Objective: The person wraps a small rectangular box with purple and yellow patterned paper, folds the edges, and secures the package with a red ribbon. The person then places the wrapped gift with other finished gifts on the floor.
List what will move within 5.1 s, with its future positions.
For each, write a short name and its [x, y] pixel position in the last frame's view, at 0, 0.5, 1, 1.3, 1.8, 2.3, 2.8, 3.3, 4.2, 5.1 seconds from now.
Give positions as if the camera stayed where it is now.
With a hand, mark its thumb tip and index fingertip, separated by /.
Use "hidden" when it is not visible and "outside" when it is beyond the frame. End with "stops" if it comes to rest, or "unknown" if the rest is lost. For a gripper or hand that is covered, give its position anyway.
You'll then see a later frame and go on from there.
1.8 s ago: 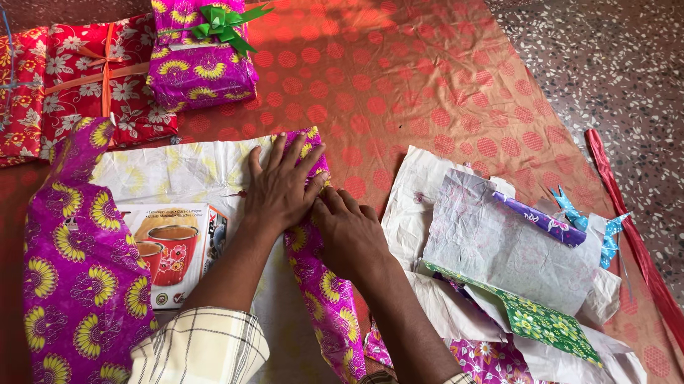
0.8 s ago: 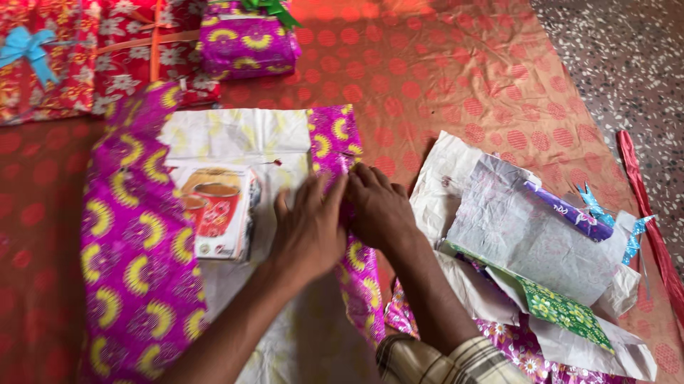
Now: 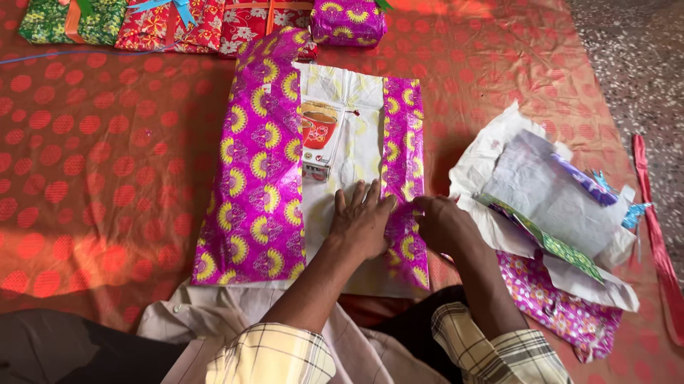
purple and yellow patterned wrapping paper: [326, 192] [330, 189] [297, 204] [275, 199] [281, 197] [276, 195] [275, 194] [297, 196] [280, 195] [303, 187]
white box with red mug pictures: [318, 137] [318, 137] [318, 137] [318, 137] [300, 131] [301, 134] [299, 130] [303, 137] [303, 134] [318, 137]
left hand: [381, 240]/[389, 196] [353, 267]/[359, 227] [256, 216]/[254, 169] [203, 208]/[172, 162] [254, 167]/[228, 128] [254, 173]/[239, 141] [258, 183]/[243, 140] [266, 181]/[254, 143] [239, 154]/[214, 128] [288, 144]/[280, 128]
right hand: [417, 219]/[413, 207] [411, 259]/[417, 244] [411, 261]/[418, 251] [409, 258]/[419, 248] [409, 256]/[420, 245] [411, 251]/[421, 237] [339, 200]/[362, 152] [356, 195]/[366, 162] [428, 163]/[432, 164] [351, 130]/[367, 110]

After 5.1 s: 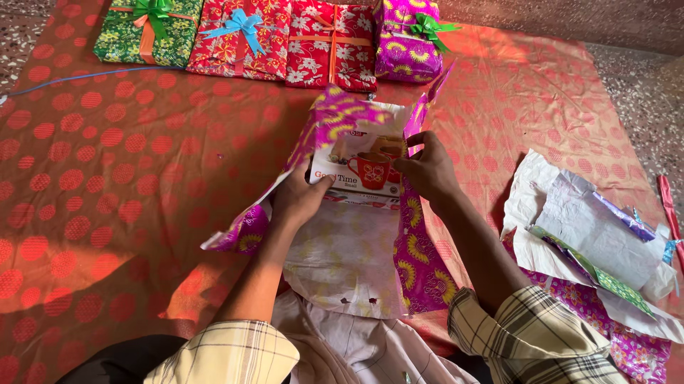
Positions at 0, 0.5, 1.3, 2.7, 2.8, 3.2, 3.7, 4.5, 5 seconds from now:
purple and yellow patterned wrapping paper: [344, 219] [339, 223] [339, 167] [291, 170] [292, 170] [335, 220] [339, 224] [348, 227] [349, 227]
left hand: [334, 176]/[322, 158] [337, 187]/[313, 161] [362, 196]/[364, 166] [217, 179]/[177, 148] [216, 185]/[168, 156] [198, 179]/[186, 149] [187, 202]/[159, 150] [206, 204]/[200, 172] [212, 200]/[214, 179]
right hand: [396, 165]/[410, 145] [379, 172]/[387, 159] [374, 196]/[373, 175] [407, 197]/[423, 174] [407, 198]/[423, 174] [399, 205]/[414, 178] [357, 271]/[364, 220] [349, 303]/[351, 263] [349, 299]/[352, 260]

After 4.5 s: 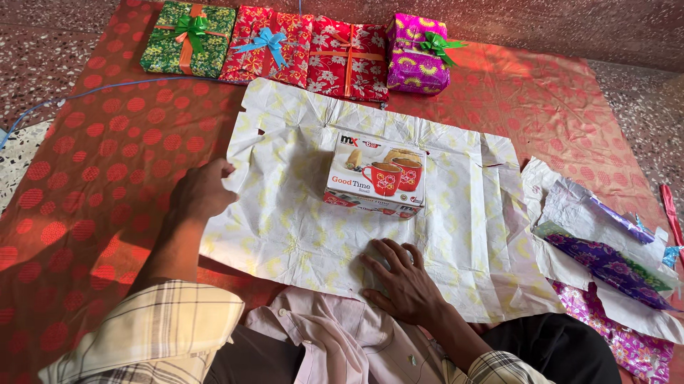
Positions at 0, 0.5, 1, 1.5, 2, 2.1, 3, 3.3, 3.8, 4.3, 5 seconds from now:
purple and yellow patterned wrapping paper: [363, 224] [365, 224] [366, 221] [379, 222] [378, 222] [378, 221] [385, 224] stops
left hand: [235, 199]/[230, 170] [241, 196]/[242, 177] [246, 169]/[219, 165] [244, 169]/[223, 150] [247, 159]/[233, 146] [247, 160]/[245, 144] [273, 113]/[253, 103] [274, 117]/[264, 108] [264, 133]/[271, 116] [262, 175]/[262, 176] [225, 204]/[223, 181]
right hand: [364, 293]/[365, 257] [363, 290]/[366, 254] [365, 267]/[368, 245] [307, 232]/[304, 206] stops

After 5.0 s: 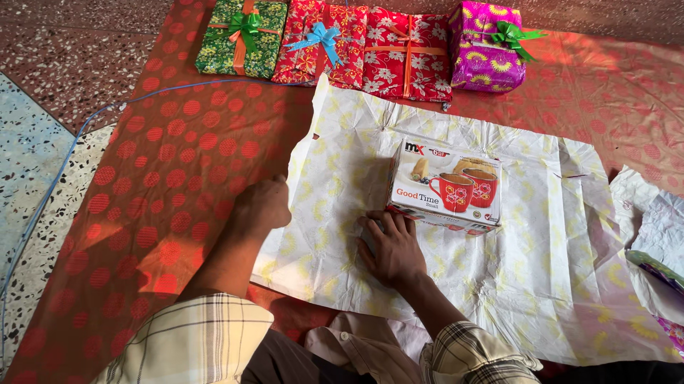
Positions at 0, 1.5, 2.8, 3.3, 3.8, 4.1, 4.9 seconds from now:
purple and yellow patterned wrapping paper: [444, 243] [444, 239] [438, 248] [440, 255] [426, 246] [416, 244] [413, 244]
left hand: [278, 211]/[275, 187] [312, 226]/[311, 226] [292, 304]/[330, 244] [264, 314]/[315, 246] [269, 312]/[319, 242] [294, 301]/[320, 234] [306, 294]/[328, 241]
right hand: [360, 244]/[362, 219] [358, 242]/[360, 218] outside/[447, 314] [571, 297]/[599, 269] [566, 281]/[575, 254] [538, 304]/[522, 282] [526, 359]/[516, 298]

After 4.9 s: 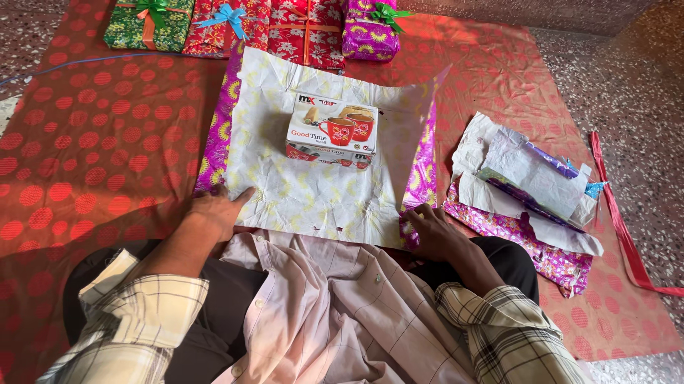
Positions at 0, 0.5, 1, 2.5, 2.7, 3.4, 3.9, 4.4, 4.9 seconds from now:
purple and yellow patterned wrapping paper: [321, 179] [322, 175] [322, 194] [330, 192] [327, 192] [337, 191] stops
white box with red mug pictures: [332, 130] [332, 130] [332, 130] [332, 130] [332, 130] [322, 140] stops
left hand: [235, 230]/[251, 186] [214, 205]/[223, 192] [212, 219]/[212, 213] [291, 223]/[304, 200] [297, 247]/[312, 232] [323, 193]/[331, 161] stops
right hand: [412, 256]/[403, 213] [423, 233]/[411, 220] [431, 229]/[428, 223] [457, 184]/[459, 183] [466, 175]/[466, 180] [419, 184]/[410, 185] [415, 193]/[430, 184] stops

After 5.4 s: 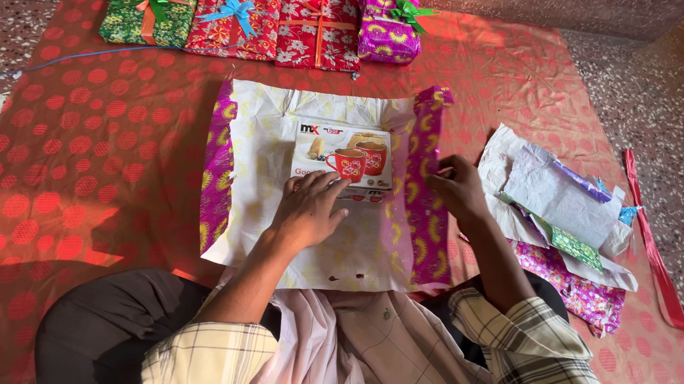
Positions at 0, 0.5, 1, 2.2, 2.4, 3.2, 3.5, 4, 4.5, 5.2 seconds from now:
purple and yellow patterned wrapping paper: [353, 219] [342, 217] [358, 162] [349, 213] [350, 205] [352, 206] [352, 197] [358, 190] stops
white box with red mug pictures: [342, 160] [322, 155] [318, 148] [326, 158] stops
left hand: [345, 214]/[345, 180] [335, 192]/[337, 161] [331, 184]/[348, 161] [340, 182]/[310, 139] [339, 182]/[314, 140] [337, 198]/[344, 161] [327, 205]/[346, 163] [335, 208]/[346, 163] [345, 205]/[344, 162] [345, 218]/[344, 160]
right hand: [428, 180]/[434, 172] [352, 176]/[361, 171] [334, 210]/[337, 188] [346, 199]/[354, 161] [358, 179]/[361, 155] [349, 174]/[356, 144] [354, 206]/[365, 160] [370, 210]/[403, 161] [370, 215]/[393, 173] [347, 243]/[351, 222]

